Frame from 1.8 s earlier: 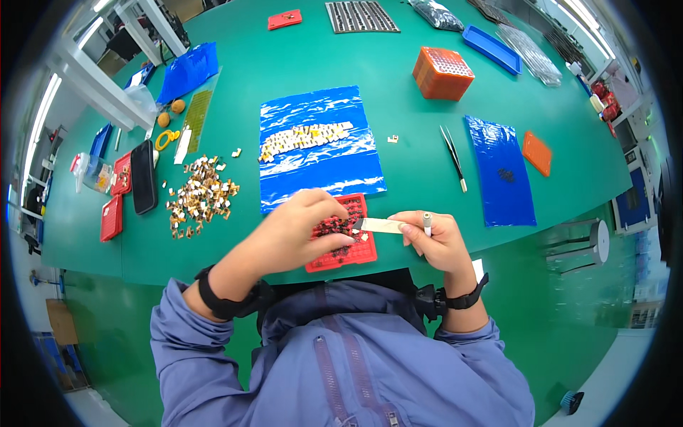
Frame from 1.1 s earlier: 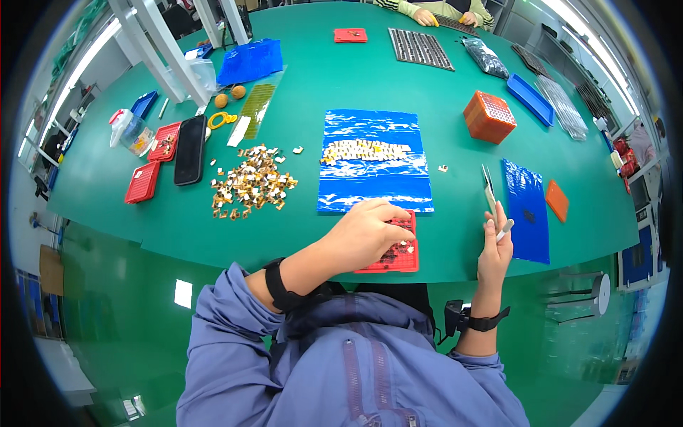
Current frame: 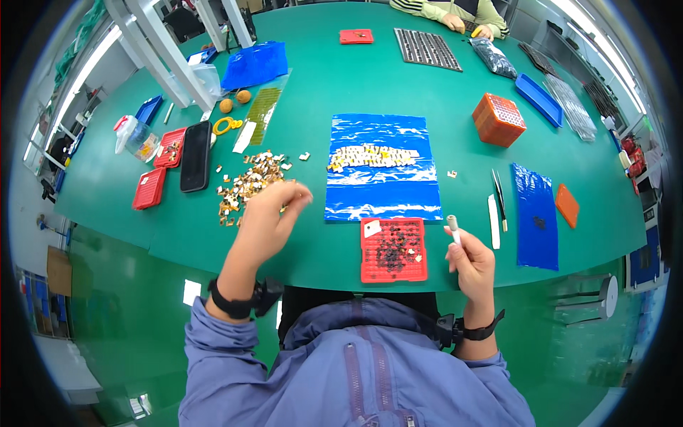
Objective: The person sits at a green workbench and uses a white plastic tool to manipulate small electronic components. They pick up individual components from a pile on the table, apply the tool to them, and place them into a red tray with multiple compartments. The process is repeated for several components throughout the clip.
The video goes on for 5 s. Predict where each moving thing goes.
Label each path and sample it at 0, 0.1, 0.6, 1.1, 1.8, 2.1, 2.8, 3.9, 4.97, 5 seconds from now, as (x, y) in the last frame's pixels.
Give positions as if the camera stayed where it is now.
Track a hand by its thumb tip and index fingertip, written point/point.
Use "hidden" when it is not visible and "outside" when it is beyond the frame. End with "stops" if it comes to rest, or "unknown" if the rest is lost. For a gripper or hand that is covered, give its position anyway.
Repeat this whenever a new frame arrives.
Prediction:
white pen-shaped tool: (456, 233) (448, 235) (424, 244) (419, 252) (417, 265) (419, 264) (418, 270) (413, 269) (427, 243) (428, 244)
small black and gold flex component: (308, 199) (329, 215) (387, 238) (384, 253) (393, 269) (395, 266) (394, 274) (388, 270) (381, 246) (382, 246)
left hand: (304, 200)/(304, 195) (319, 219)/(322, 215) (377, 235)/(385, 236) (378, 246)/(375, 244) (389, 261)/(388, 261) (388, 259)/(388, 258) (392, 267)/(391, 267) (385, 262)/(383, 264) (372, 236)/(372, 232) (372, 237)/(372, 232)
right hand: (452, 244)/(447, 231) (452, 242)/(445, 226) (428, 249)/(426, 240) (425, 252)/(423, 247) (427, 263)/(427, 261) (424, 265)/(424, 260) (426, 266)/(421, 263) (419, 266)/(413, 265) (424, 247)/(425, 239) (424, 247)/(425, 239)

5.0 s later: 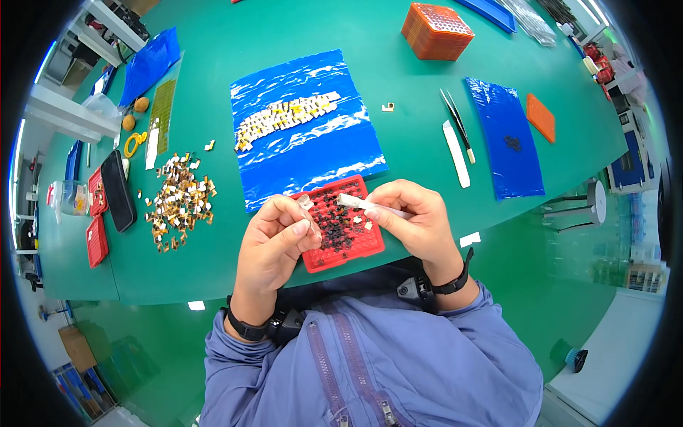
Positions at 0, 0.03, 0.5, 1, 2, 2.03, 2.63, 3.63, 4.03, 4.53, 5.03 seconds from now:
flat white-handled blade: (456, 153) (456, 153) (456, 153) (456, 153) (453, 164) (446, 170) (386, 282) (388, 287) (382, 288) (364, 286) (355, 271)
white pen-shaped tool: (374, 207) (374, 207) (373, 206) (383, 194) (453, 177) (452, 186) (428, 296) (423, 300) (418, 306) (404, 312) (387, 303)
small black and gold flex component: (315, 230) (315, 230) (245, 257) (244, 268) (337, 269) (337, 272) (343, 287) (349, 292) (341, 298) (320, 298) (308, 284)
left hand: (300, 222)/(299, 216) (299, 223)/(298, 216) (244, 256)/(240, 248) (240, 260)/(240, 258) (330, 272)/(327, 269) (331, 274)/(329, 271) (339, 286)/(337, 282) (346, 292)/(340, 288) (342, 298)/(333, 294) (317, 304)/(309, 292) (294, 282)/(290, 265)
right hand: (370, 213)/(370, 203) (370, 213)/(370, 202) (370, 209)/(368, 201) (379, 198)/(376, 190) (449, 178)/(456, 172) (444, 185)/(451, 178) (398, 290)/(381, 282) (401, 292)/(381, 288) (401, 289)/(375, 291) (383, 290)/(360, 291) (369, 278)/(341, 276)

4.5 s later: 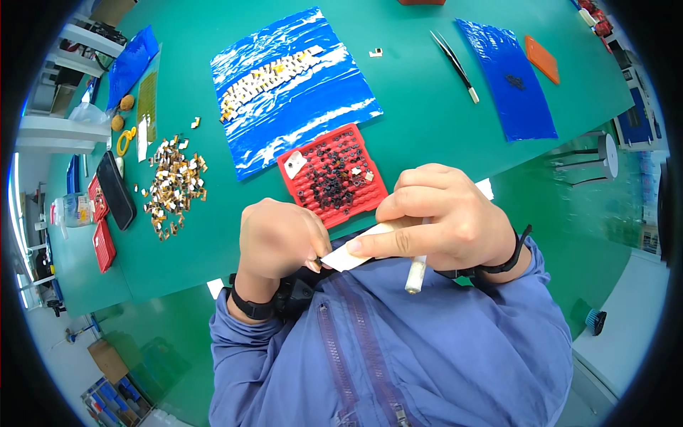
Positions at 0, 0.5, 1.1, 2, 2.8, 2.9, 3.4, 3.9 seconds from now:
flat white-handled blade: (367, 242) (355, 224) (348, 209) (364, 190) (399, 169) (398, 167) (399, 171) (393, 197)
white pen-shaped tool: (417, 270) (395, 261) (381, 246) (396, 228) (427, 193) (429, 192) (430, 195) (430, 220)
small black and gold flex component: (319, 262) (305, 246) (289, 229) (288, 213) (334, 196) (340, 197) stops
left hand: (317, 268)/(306, 256) (286, 245)/(282, 228) (276, 226)/(277, 213) (274, 209)/(276, 202) (331, 200)/(325, 195) (336, 204)/(332, 200) (345, 207)/(345, 203) (345, 209)/(346, 204)
right hand: (391, 246)/(363, 249) (372, 234)/(338, 232) (359, 221)/(341, 220) (376, 203)/(349, 195) (400, 182)/(387, 164) (399, 181)/(388, 164) (401, 183)/(393, 167) (394, 213)/(385, 193)

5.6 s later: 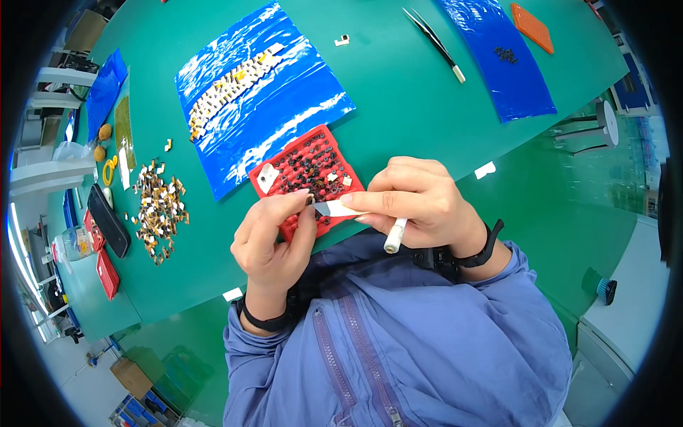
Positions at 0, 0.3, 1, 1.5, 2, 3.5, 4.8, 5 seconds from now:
flat white-handled blade: (361, 207) (358, 207) (353, 206) (355, 200) (356, 194) (356, 198) stops
white pen-shaped tool: (397, 233) (397, 234) (384, 238) (386, 229) (386, 222) stops
left hand: (305, 206)/(300, 194) (306, 205)/(294, 200) (304, 205)/(293, 204) (308, 209)/(293, 208) (308, 210)/(293, 207) (309, 208)/(303, 214) stops
right hand: (365, 217)/(348, 200) (364, 219)/(347, 200) (360, 218)/(343, 199) (370, 208)/(347, 193) (371, 198)/(347, 192) (370, 207)/(350, 197) (361, 213)/(346, 200) (360, 215)/(345, 202)

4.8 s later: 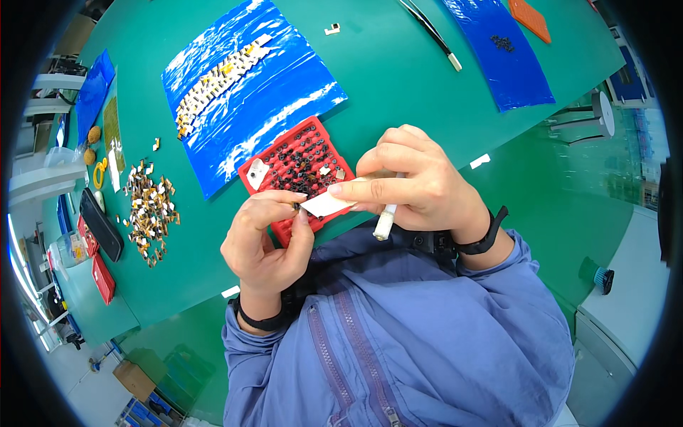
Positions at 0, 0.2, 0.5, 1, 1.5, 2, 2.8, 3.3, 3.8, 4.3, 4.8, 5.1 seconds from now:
flat white-handled blade: (348, 194) (347, 195) (348, 192) (348, 194) (349, 198) (349, 199) (362, 203) (384, 153) (396, 93) (405, 100) stops
white pen-shaped tool: (387, 217) (386, 219) (382, 216) (389, 215) (388, 222) (392, 223) (415, 228) (425, 200) (414, 148) (398, 254) (357, 247) (389, 90)
small black and gold flex component: (297, 206) (297, 208) (299, 209) (297, 211) (299, 210) (297, 211) (292, 226) (296, 236) (292, 232) (306, 224) hidden hidden
left hand: (299, 210)/(289, 210) (298, 211)/(290, 211) (301, 212)/(294, 212) (300, 214)/(289, 214) (304, 213)/(294, 211) (301, 212)/(290, 212) (296, 224)/(274, 224) (300, 235)/(276, 223) (292, 234)/(266, 214) (304, 230)/(282, 204) (309, 221)/(292, 198) (309, 211)/(296, 204)
right hand: (356, 208)/(339, 195) (354, 210)/(338, 197) (357, 199)/(336, 194) (358, 203)/(339, 192) (356, 211)/(340, 201) (358, 215)/(341, 196) (372, 211)/(355, 195) (380, 168)/(372, 134) (398, 123)/(398, 76) (356, 212)/(339, 181) (328, 210)/(326, 194) (373, 73)/(375, 58)

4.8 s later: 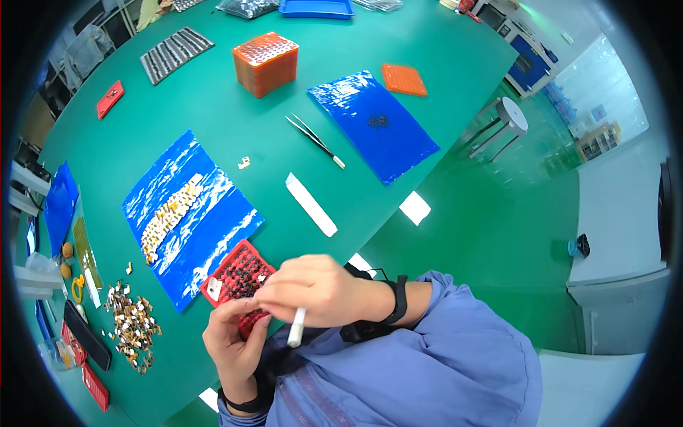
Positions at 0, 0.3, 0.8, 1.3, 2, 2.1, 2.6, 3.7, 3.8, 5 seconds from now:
white pen-shaped tool: (298, 325) (291, 207) (277, 160) (332, 243) (327, 245) (327, 245) (326, 242) (301, 219) (302, 220) (271, 297)
small black and gold flex component: hidden hidden hidden hidden hidden hidden hidden (180, 308) (186, 309) (242, 325)
left hand: (263, 316)/(244, 301) (260, 308)/(249, 304) (264, 301)/(258, 302) (208, 313)/(187, 306) (135, 276)/(129, 279) (135, 276)/(128, 280) (130, 272)/(124, 279) (181, 318)/(178, 310) (185, 320)/(181, 310) (231, 326)/(233, 319)
right hand: (271, 303)/(265, 293) (277, 197)/(275, 187) (273, 158)/(267, 151) (297, 250)/(290, 240) (294, 254)/(293, 248) (295, 252)/(294, 248) (294, 249)/(293, 245) (299, 231)/(291, 226) (300, 233)/(290, 227) (272, 300)/(269, 292)

